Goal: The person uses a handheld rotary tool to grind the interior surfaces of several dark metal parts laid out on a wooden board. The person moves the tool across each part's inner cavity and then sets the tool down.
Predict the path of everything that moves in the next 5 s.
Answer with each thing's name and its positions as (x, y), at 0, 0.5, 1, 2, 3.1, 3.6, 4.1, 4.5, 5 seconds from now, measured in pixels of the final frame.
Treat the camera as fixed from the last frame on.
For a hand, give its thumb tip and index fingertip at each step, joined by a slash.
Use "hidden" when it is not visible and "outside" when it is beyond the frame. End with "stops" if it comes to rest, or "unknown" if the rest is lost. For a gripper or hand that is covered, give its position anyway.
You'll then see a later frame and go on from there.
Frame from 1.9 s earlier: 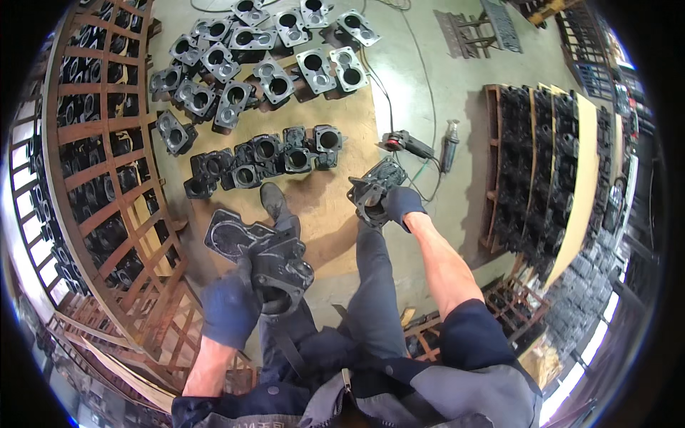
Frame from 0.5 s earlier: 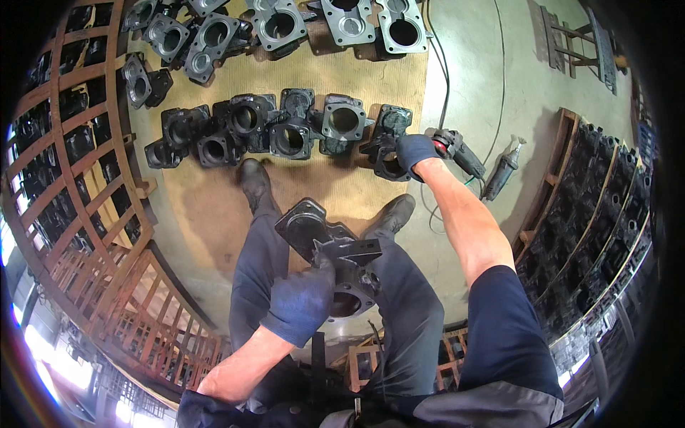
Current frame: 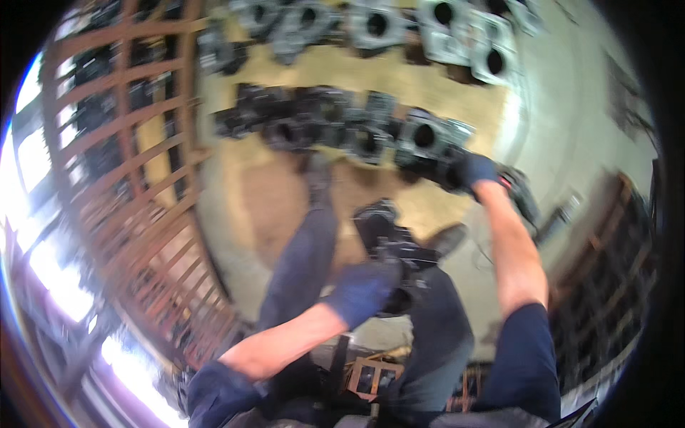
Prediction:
dark cast metal housing: (394, 255) (373, 223) (284, 198) (257, 166) (248, 165) (260, 171) (257, 181) stops
angle grinder with wire cup brush: (520, 195) (520, 195) (520, 195) (520, 195) (556, 182) (550, 183) stops
straight rotary grinder with wire brush tip: (557, 219) (557, 219) (557, 219) (557, 219) (557, 219) (558, 232) (521, 277) (487, 296) (471, 279)
left hand: (388, 280)/(388, 277) (360, 244)/(359, 237) (271, 204)/(271, 204) (289, 189)/(290, 185) (298, 190)/(295, 188) (322, 191)/(320, 187) (449, 298)/(456, 278) (489, 398)/(558, 356) (472, 308)/(456, 287)
right hand: (453, 167)/(458, 167) (516, 217)/(517, 210) (501, 269)/(504, 266) (507, 264)/(512, 260) (541, 181)/(542, 186) (551, 227)/(549, 228) (517, 283)/(512, 272) (485, 308)/(475, 296) (471, 295)/(464, 285)

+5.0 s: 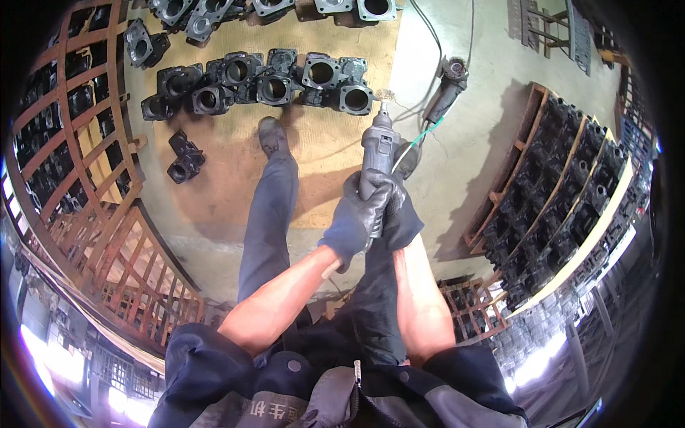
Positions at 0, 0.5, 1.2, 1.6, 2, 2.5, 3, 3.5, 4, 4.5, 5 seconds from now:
straight rotary grinder with wire brush tip: (378, 166) (395, 162) (371, 146) (366, 145) (373, 142) (374, 138) (374, 135) (373, 136) (368, 127) (369, 131) (369, 133)
left hand: (386, 188)/(370, 179) (401, 178)/(403, 180) (379, 165)/(379, 168) (380, 162)/(376, 166) (382, 156)/(389, 162) (393, 156)/(391, 165) (392, 146)/(392, 157) (382, 147)/(386, 155) (373, 137)/(379, 145) (367, 143)/(375, 148) (368, 142)/(375, 150)
right hand: (380, 176)/(374, 173) (401, 137)/(381, 144) (375, 125)/(359, 136) (367, 124)/(357, 135) (372, 118)/(361, 135) (376, 116)/(364, 129) (372, 111)/(362, 124) (373, 118)/(359, 124) (367, 113)/(354, 119) stops

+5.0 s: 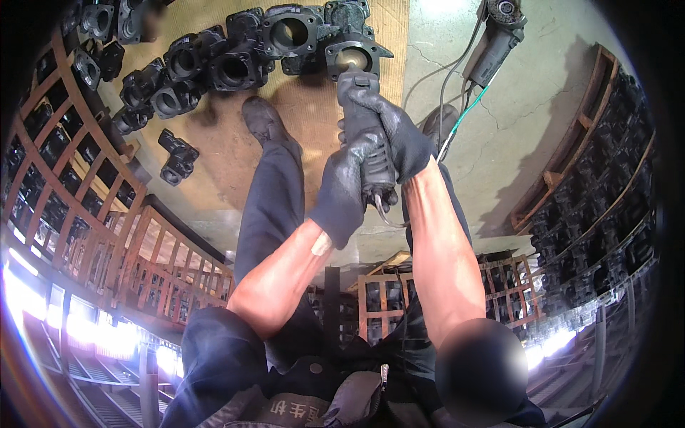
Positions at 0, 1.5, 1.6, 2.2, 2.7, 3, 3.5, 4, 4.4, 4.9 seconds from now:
left hand: (366, 137)/(381, 145) (356, 146)/(375, 163) (355, 146)/(375, 163) (359, 131)/(377, 146) (362, 135)/(377, 145) (360, 139)/(374, 147) (360, 135)/(376, 147) stops
right hand: (363, 96)/(349, 103) (356, 103)/(344, 120) (356, 104)/(344, 121) (358, 93)/(347, 106) (359, 92)/(347, 108) (359, 98)/(349, 112) (358, 96)/(349, 110) (359, 89)/(346, 102) stops

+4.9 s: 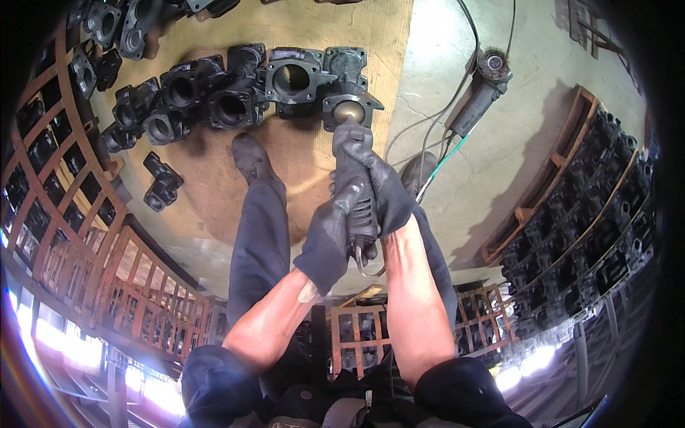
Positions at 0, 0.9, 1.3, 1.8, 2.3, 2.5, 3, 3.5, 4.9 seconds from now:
left hand: (354, 188)/(368, 199) (352, 184)/(365, 194) (350, 191)/(363, 203) (349, 185)/(362, 199) (349, 173)/(362, 187) (349, 181)/(363, 196) (346, 183)/(360, 198) (340, 174)/(355, 189) (343, 185)/(359, 200)

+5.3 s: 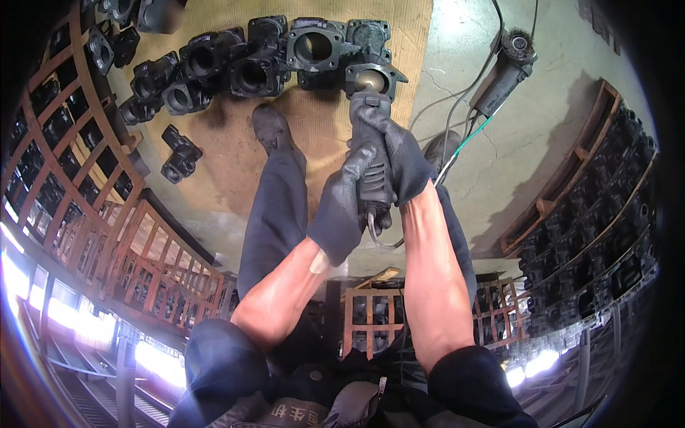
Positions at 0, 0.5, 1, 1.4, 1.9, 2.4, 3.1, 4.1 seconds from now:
left hand: (364, 147)/(382, 165) (369, 141)/(381, 154) (371, 159)/(387, 173) (368, 151)/(385, 166) (369, 141)/(386, 154) (369, 146)/(384, 161) (374, 161)/(387, 176) (371, 148)/(384, 161)

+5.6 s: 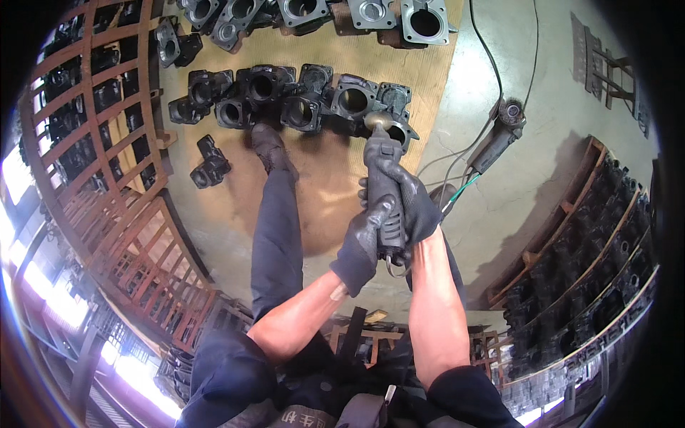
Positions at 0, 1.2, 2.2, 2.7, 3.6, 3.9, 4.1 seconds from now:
straight rotary grinder with wire brush tip: (385, 190) (353, 151) (349, 149) stops
left hand: (383, 200)/(395, 209) (347, 148)/(362, 161) (342, 145)/(353, 159) (337, 143)/(353, 157) stops
right hand: (386, 164)/(371, 172) (351, 124)/(344, 130) (349, 122)/(343, 129) stops

